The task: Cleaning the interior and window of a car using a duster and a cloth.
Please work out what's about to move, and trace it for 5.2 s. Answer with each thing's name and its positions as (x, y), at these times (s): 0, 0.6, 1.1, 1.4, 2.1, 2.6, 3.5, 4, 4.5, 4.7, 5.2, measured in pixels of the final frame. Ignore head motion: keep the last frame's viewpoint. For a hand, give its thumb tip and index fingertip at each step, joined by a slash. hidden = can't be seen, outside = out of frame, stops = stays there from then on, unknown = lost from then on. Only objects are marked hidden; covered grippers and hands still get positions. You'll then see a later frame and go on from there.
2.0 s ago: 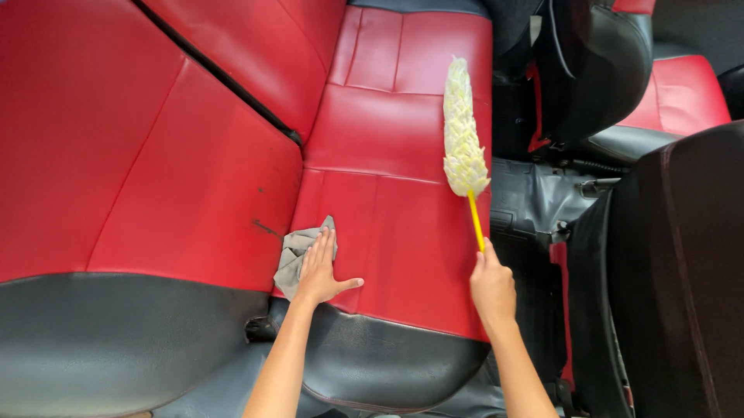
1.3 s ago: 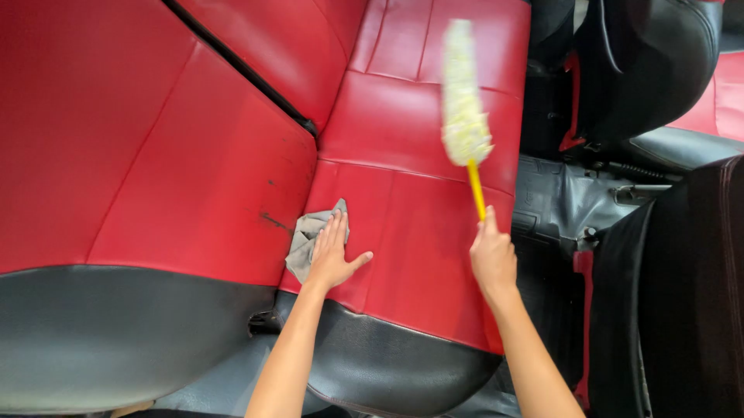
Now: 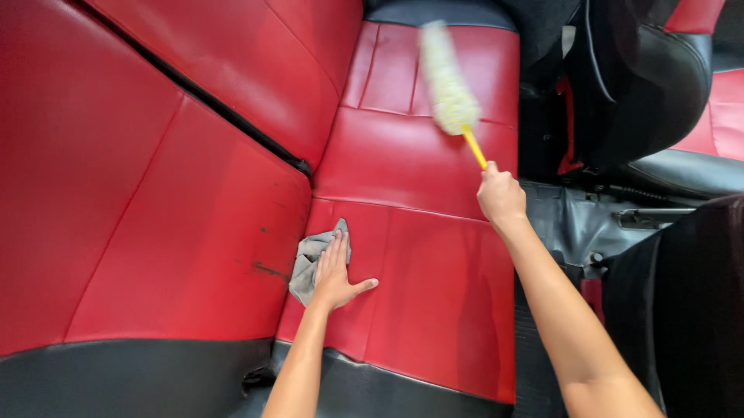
yellow fluffy duster: (453, 99) (428, 89) (502, 135) (397, 115) (310, 15) (262, 5) (244, 205) (120, 264) (70, 319) (126, 318) (50, 332)
grey cleaning cloth: (315, 261) (311, 257) (293, 313) (206, 252) (152, 133) (150, 144) (85, 367) outside outside outside outside
left hand: (376, 285)/(342, 231) (370, 279)/(337, 228) (308, 322)/(317, 299) (185, 232)/(195, 208) (129, 79)/(114, 47) (129, 89)/(109, 57) (33, 343)/(20, 329) outside outside outside outside
right hand: (490, 170)/(497, 169) (445, 161)/(450, 163) (475, 213)/(473, 214) (402, 181)/(400, 186) (315, 116)/(314, 115) (286, 117)/(285, 122) (267, 346)/(264, 343) outside outside outside outside

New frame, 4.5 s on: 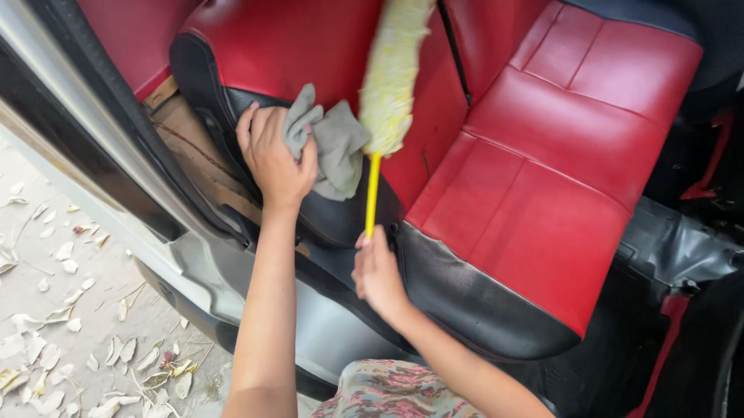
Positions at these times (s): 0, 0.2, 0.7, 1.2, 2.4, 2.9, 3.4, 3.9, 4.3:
yellow fluffy duster: (387, 104) (384, 133) (365, 111) (439, 103) (467, 134) (426, 118) (405, 111) (422, 97) (436, 168)
grey cleaning cloth: (329, 144) (329, 155) (316, 146) (320, 157) (317, 107) (347, 139) (349, 41) (352, 113) (330, 155)
left hand: (310, 124)/(297, 116) (310, 125)/(298, 123) (307, 126)/(291, 107) (303, 131)/(288, 113) (276, 65)/(274, 27) (362, 166)/(334, 131) (359, 59)/outside (358, 134)/(356, 86) (344, 177)/(329, 131)
right hand: (367, 242)/(364, 246) (380, 278)/(378, 274) (365, 254)/(361, 259) (394, 215)/(388, 225) (440, 236)/(434, 245) (421, 251)/(418, 254) (417, 252)/(418, 250) (412, 237)/(410, 243) (423, 293)/(420, 300)

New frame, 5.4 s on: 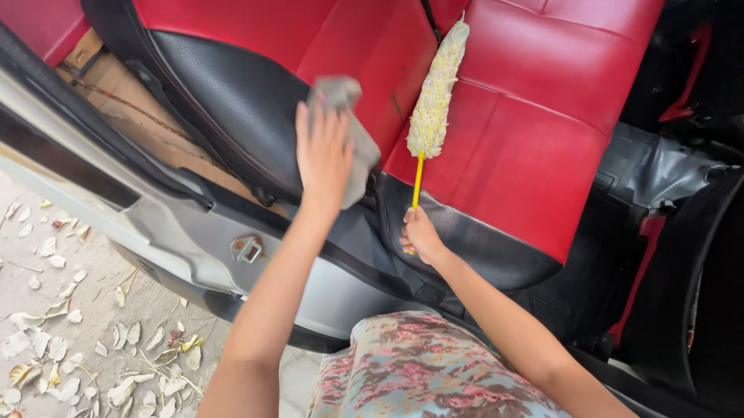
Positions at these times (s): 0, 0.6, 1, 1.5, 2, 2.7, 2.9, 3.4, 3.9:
yellow fluffy duster: (430, 116) (434, 161) (400, 197) (378, 208) (337, 269) (394, 244) (429, 240) (492, 177) (543, 79)
grey cleaning cloth: (345, 139) (349, 196) (269, 125) (325, 213) (315, 206) (329, 188) (365, 183) (429, 187) (524, 122)
left hand: (351, 145)/(342, 107) (356, 217)/(364, 180) (291, 136)/(263, 87) (317, 232)/(328, 207) (310, 231)/(315, 213) (318, 224)/(329, 199) (361, 217)/(365, 192) (434, 210)/(437, 185) (499, 132)/(502, 103)
right hand: (407, 214)/(406, 223) (435, 256)/(434, 269) (385, 297)/(383, 310) (367, 302)/(362, 315) (330, 373)/(340, 370) (374, 354)/(385, 346) (423, 358)/(435, 345) (517, 293)/(522, 279) (578, 172)/(580, 163)

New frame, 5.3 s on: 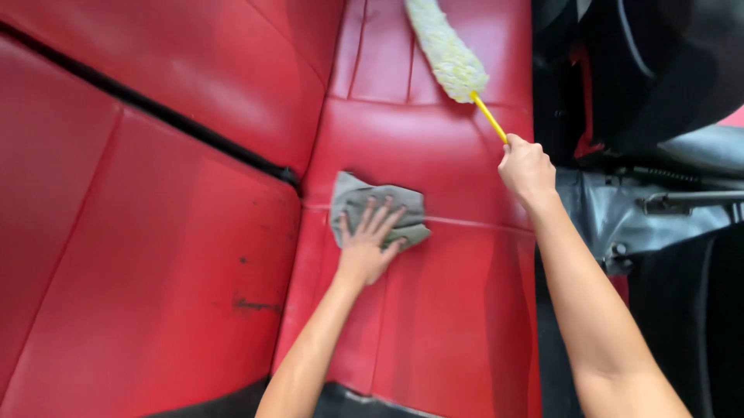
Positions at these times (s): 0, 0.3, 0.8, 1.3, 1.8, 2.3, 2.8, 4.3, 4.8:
yellow fluffy duster: (457, 67) (425, 75) (504, 89) (519, 217) (431, 399) outside outside outside outside
grey cleaning cloth: (375, 212) (336, 197) (337, 280) (351, 325) (309, 355) outside outside outside outside
left hand: (405, 245)/(404, 209) (368, 220)/(353, 184) (363, 312)/(361, 272) (383, 353)/(375, 313) (349, 386)/(341, 347) outside outside outside outside
right hand: (506, 148)/(507, 144) (469, 166)/(470, 166) (502, 192)/(507, 187) (531, 365)/(537, 345) outside outside outside outside outside

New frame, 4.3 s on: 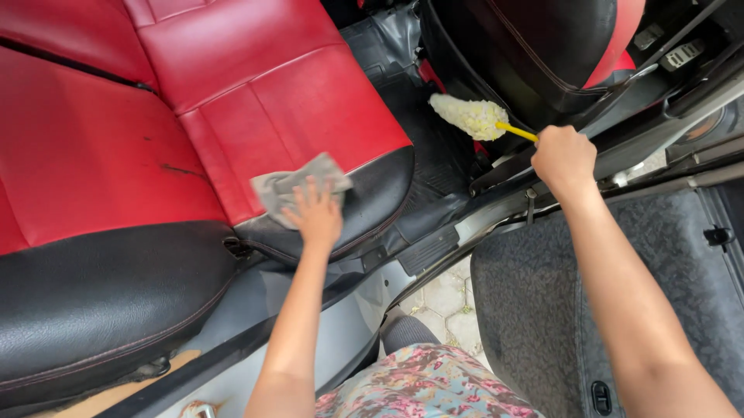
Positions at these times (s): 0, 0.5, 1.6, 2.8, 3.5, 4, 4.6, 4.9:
yellow fluffy duster: (479, 118) (466, 78) (468, 68) (459, 51) outside outside outside outside
grey cleaning cloth: (299, 189) (307, 161) (260, 163) (321, 143) (303, 128) (227, 88) outside (225, 16)
left hand: (336, 201)/(329, 176) (335, 177)/(332, 151) (305, 162)/(287, 140) (354, 164)/(349, 138) (341, 144)/(333, 117) (267, 85)/(245, 67) (312, 11)/outside (263, 25)/(247, 1)
right hand: (540, 147)/(540, 142) (538, 124)/(541, 126) (544, 102)/(546, 99) (526, 103)/(527, 105) (484, 17)/(488, 22) outside outside outside

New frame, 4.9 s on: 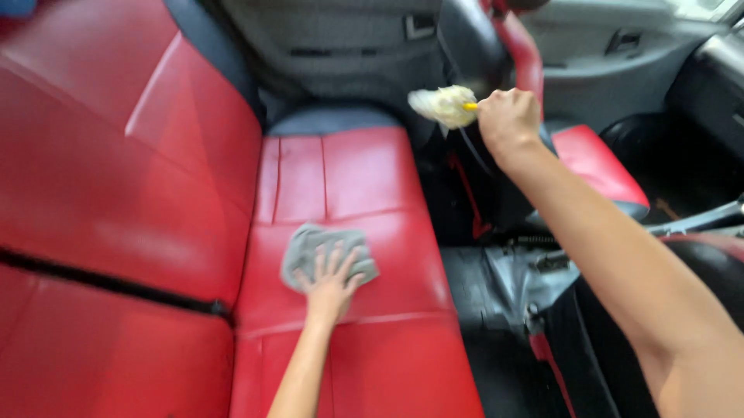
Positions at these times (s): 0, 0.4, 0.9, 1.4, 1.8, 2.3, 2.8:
yellow fluffy duster: (451, 106) (460, 187) (459, 28) (480, 164) (467, 70) (465, 118) (486, 187)
grey cleaning cloth: (327, 258) (278, 262) (317, 259) (342, 274) (404, 289) (301, 296) (305, 311)
left hand: (362, 277)/(355, 249) (322, 269)/(308, 244) (351, 276)/(345, 248) (383, 293)/(377, 263) (431, 319)/(432, 294) (351, 302)/(334, 274) (347, 327)/(337, 298)
right hand: (495, 113)/(495, 120) (482, 170)/(482, 172) (516, 83)/(516, 88) (527, 153)/(526, 158) (528, 123)/(529, 135) (533, 134)/(535, 141) (526, 213)/(525, 218)

